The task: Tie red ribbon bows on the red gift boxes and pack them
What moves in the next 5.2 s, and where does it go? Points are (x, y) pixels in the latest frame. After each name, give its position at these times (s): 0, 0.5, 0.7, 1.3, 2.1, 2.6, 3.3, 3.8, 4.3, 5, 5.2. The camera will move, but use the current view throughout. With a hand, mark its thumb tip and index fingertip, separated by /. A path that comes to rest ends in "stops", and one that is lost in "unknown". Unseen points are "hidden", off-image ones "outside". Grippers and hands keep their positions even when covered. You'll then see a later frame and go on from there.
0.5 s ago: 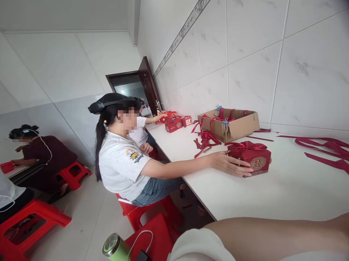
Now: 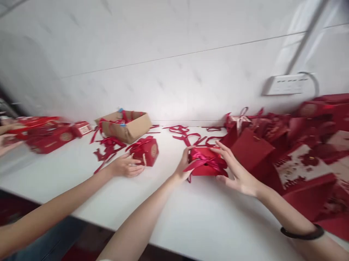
right hand: (217, 172)/(213, 149) (218, 163)/(222, 158) (218, 161)/(221, 156) (220, 160)/(222, 162) (220, 163)/(222, 169) (215, 170)/(225, 184) (192, 177)/(193, 188) (196, 175)/(198, 191) (196, 184)/(203, 200) (217, 204)/(225, 214) (220, 189)/(228, 205)

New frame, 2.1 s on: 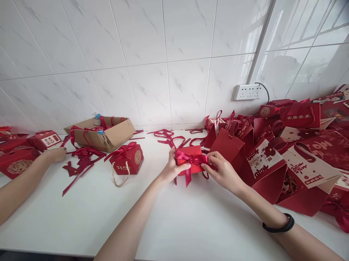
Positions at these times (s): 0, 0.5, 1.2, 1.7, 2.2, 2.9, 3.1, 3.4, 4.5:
red hexagonal gift box with ribbon bow: (190, 159) (190, 161) (194, 162) (194, 161) (195, 163) (195, 166) (195, 165) (195, 165) (196, 160)
left hand: (191, 164)/(175, 146) (191, 159)/(179, 149) (195, 162)/(180, 153) (196, 162)/(180, 154) (196, 164)/(181, 154) (197, 168)/(182, 154) (197, 167)/(182, 154) (196, 167)/(182, 154) (187, 156)/(183, 160)
right hand: (202, 163)/(205, 168) (199, 170)/(208, 183) (178, 181)/(179, 192) (181, 178)/(185, 194) (182, 187)/(190, 202) (203, 204)/(210, 213) (203, 188)/(212, 202) (204, 157)/(211, 166) (207, 154)/(210, 159)

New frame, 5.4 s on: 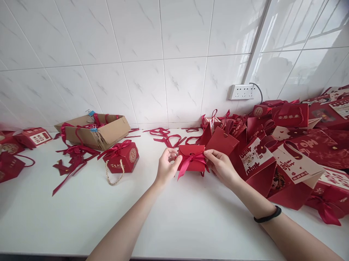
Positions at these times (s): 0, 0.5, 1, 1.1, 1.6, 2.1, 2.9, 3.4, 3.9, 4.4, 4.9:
left hand: (181, 156)/(177, 155) (182, 164)/(188, 164) (189, 164)/(177, 151) (189, 162)/(175, 146) (189, 160)/(180, 147) (187, 161)/(177, 149) (187, 158)/(174, 149) (188, 158)/(175, 149) (185, 156)/(173, 149) (178, 153)/(176, 156) (177, 153)/(177, 156)

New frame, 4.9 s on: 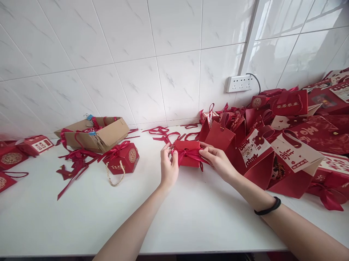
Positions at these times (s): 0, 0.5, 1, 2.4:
left hand: (175, 151)/(175, 154) (176, 151)/(176, 157) (176, 153)/(174, 158) (185, 158)/(188, 159)
right hand: (198, 149)/(206, 159) (200, 148)/(208, 157) (200, 148)/(204, 155) (191, 169)/(200, 138)

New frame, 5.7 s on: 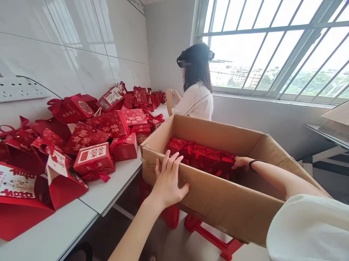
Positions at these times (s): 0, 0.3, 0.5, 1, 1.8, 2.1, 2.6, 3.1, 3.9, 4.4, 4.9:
left hand: (183, 183)/(183, 157) (139, 214)/(151, 202) outside unknown

